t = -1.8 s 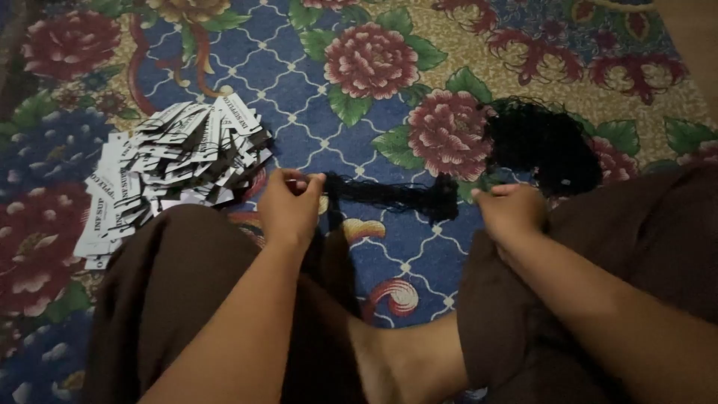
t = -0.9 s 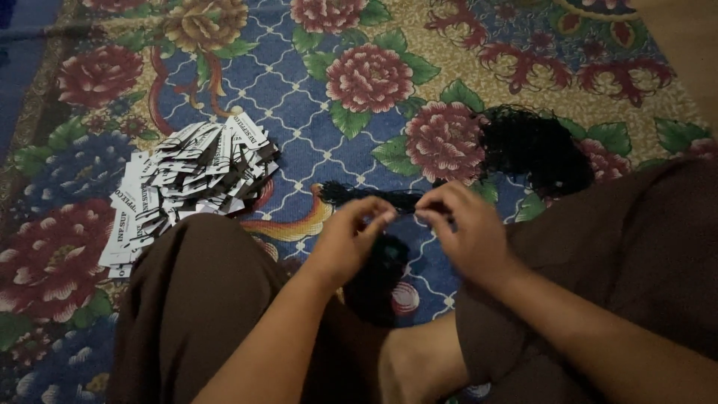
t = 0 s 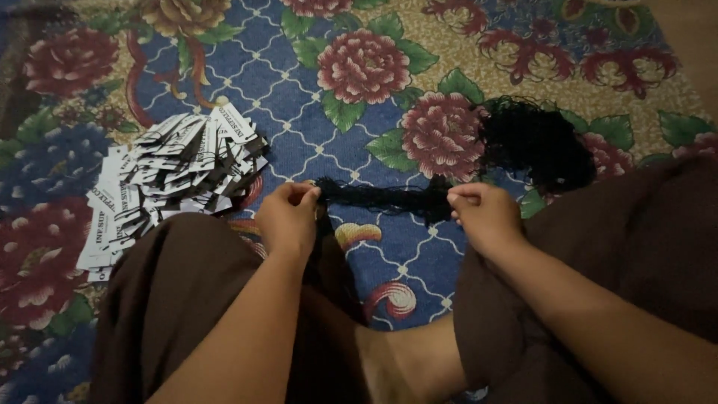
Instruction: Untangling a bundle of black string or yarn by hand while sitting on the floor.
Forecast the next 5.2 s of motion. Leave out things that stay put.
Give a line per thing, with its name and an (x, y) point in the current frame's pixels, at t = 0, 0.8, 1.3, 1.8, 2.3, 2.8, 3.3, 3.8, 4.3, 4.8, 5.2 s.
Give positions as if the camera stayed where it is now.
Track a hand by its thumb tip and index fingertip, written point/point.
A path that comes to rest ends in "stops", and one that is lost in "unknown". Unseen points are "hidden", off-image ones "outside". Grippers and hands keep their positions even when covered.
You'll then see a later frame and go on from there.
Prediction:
single black string: hidden hidden (434, 193) (401, 227) (405, 216) (392, 182) (379, 191) hidden hidden hidden hidden
left hand: (318, 195)/(313, 197) (316, 191)/(298, 190) (367, 202)/(353, 179) (407, 248)/(411, 218) (400, 231)/(401, 225) (320, 197)/(322, 206) (311, 199)/(307, 200) (310, 189)/(295, 192) (321, 194)/(300, 181) (382, 245)/(391, 235) (350, 198)/(361, 202)
right hand: (455, 201)/(453, 195) (479, 180)/(477, 170) (432, 178)/(433, 175) (402, 224)/(397, 220) (413, 210)/(413, 207) (469, 182)/(471, 174) (451, 202)/(448, 194) (479, 182)/(492, 179) (472, 182)/(481, 176) (397, 240)/(398, 233) (461, 188)/(467, 182)

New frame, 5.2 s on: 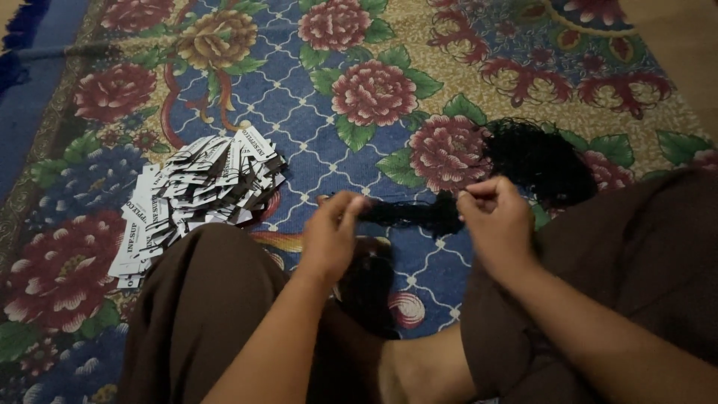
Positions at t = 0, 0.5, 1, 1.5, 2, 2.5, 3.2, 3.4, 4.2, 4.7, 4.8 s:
left hand: (363, 202)/(373, 207) (328, 205)/(327, 210) (331, 205)/(321, 207) (318, 200)/(303, 199) (328, 200)/(315, 199) (414, 268)/(426, 261) (333, 211)/(341, 214) (336, 215)/(336, 213) (328, 199)/(325, 204) (326, 196)/(312, 200) (327, 200)/(312, 203)
right hand: (466, 195)/(472, 190) (462, 205)/(459, 196) (457, 213)/(452, 203) (466, 226)/(464, 210) (470, 206)/(470, 196) (413, 240)/(408, 234) (466, 200)/(464, 201) (464, 207)/(468, 207) (443, 211)/(453, 219) (472, 194)/(479, 190) (474, 196)/(479, 197)

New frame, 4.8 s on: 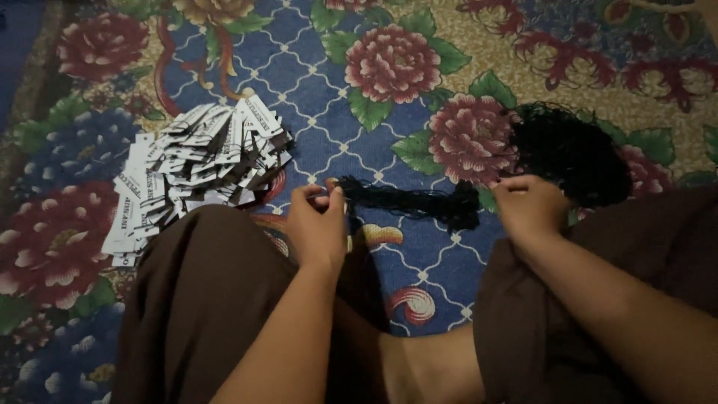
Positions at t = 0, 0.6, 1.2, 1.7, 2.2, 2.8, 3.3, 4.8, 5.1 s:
left hand: (339, 193)/(322, 195) (363, 213)/(348, 206) (425, 269)/(436, 234) (420, 251)/(426, 250) (336, 213)/(342, 220) (338, 208)/(339, 209) (344, 200)/(338, 205) (409, 247)/(412, 214) (436, 272)/(449, 256)
right hand: (497, 193)/(503, 194) (488, 199)/(488, 195) (439, 268)/(442, 260) (476, 243)/(477, 232) (488, 226)/(487, 226) (480, 225)/(483, 224) (481, 226)/(482, 226) (445, 244)/(449, 233) (441, 266)/(440, 251)

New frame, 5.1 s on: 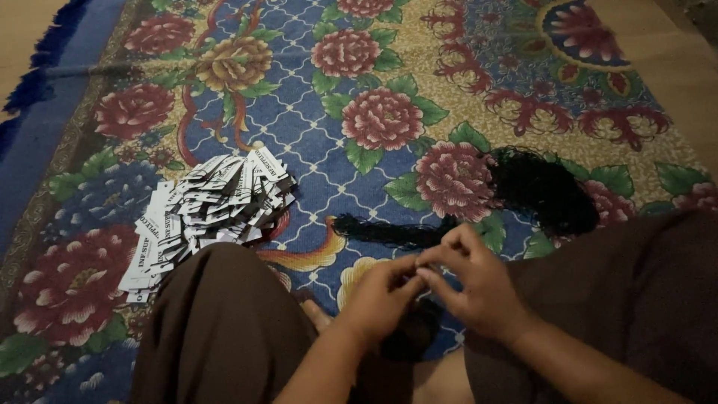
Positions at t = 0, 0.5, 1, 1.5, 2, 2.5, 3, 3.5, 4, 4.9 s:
tangled pile of black strings: (543, 192) (543, 192) (543, 192) (543, 192) (519, 180) (491, 170) stops
left hand: (422, 284)/(433, 270) (362, 241)/(364, 247) (332, 224)/(332, 231) (338, 228)/(332, 227) (332, 226)/(322, 228) (332, 227)/(318, 229) (338, 230)/(319, 229) (340, 231)/(321, 230) (337, 234)/(321, 230) (345, 237)/(326, 233)
right hand: (425, 277)/(424, 264) (451, 238)/(456, 234) (460, 235)/(466, 234) (451, 229)/(461, 231) (520, 188)/(532, 175) (530, 206)/(552, 198) (488, 204)/(487, 191) (499, 202)/(499, 197) (530, 198)/(516, 187) (510, 200)/(522, 194)

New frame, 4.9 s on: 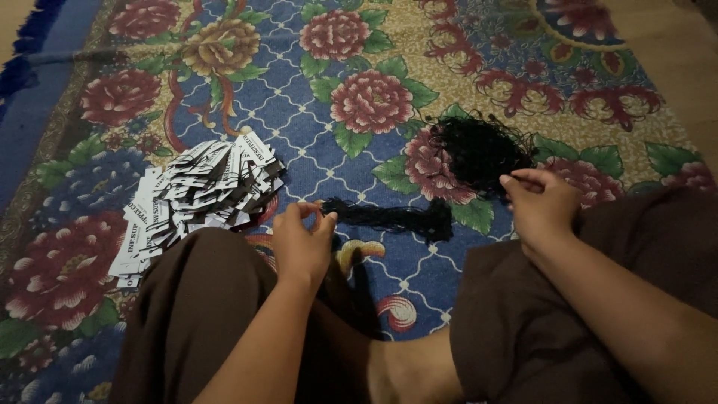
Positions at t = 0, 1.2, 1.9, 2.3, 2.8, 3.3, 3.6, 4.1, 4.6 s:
single black string: hidden (469, 209) (481, 197) (488, 199) (430, 200) (418, 248) (413, 224) (385, 211) (390, 207)
left hand: (336, 219)/(317, 216) (402, 224)/(395, 198) (473, 195)/(481, 196) (464, 209)/(478, 216) (374, 215)/(386, 225) (416, 253)/(414, 264) (383, 230)/(383, 242) (321, 200)/(313, 210) (332, 202)/(320, 210)
right hand: (504, 181)/(517, 175) (471, 205)/(472, 209) (498, 172)/(482, 163) (508, 183)/(510, 173) (482, 190)/(486, 179) (429, 257)/(421, 248) (444, 228)/(440, 218) (449, 218)/(449, 202) (452, 218)/(450, 209)

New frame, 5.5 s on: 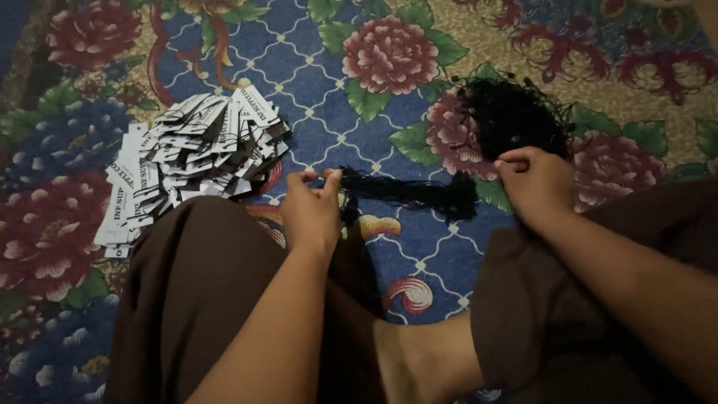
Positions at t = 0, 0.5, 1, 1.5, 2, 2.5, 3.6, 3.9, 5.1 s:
left hand: (338, 174)/(316, 182) (367, 188)/(348, 180) (436, 215)/(414, 190) (463, 194)/(461, 192) (338, 188)/(339, 189) (339, 195)/(331, 190) (366, 197)/(354, 172) (427, 238)/(438, 198) (368, 184)/(366, 187)
right hand: (504, 168)/(503, 164) (564, 155)/(564, 148) (503, 184)/(500, 168) (529, 167)/(524, 162) (486, 193)/(482, 180) (474, 201)/(477, 192) (465, 183)/(468, 177) (440, 227)/(435, 220) (490, 184)/(491, 183)

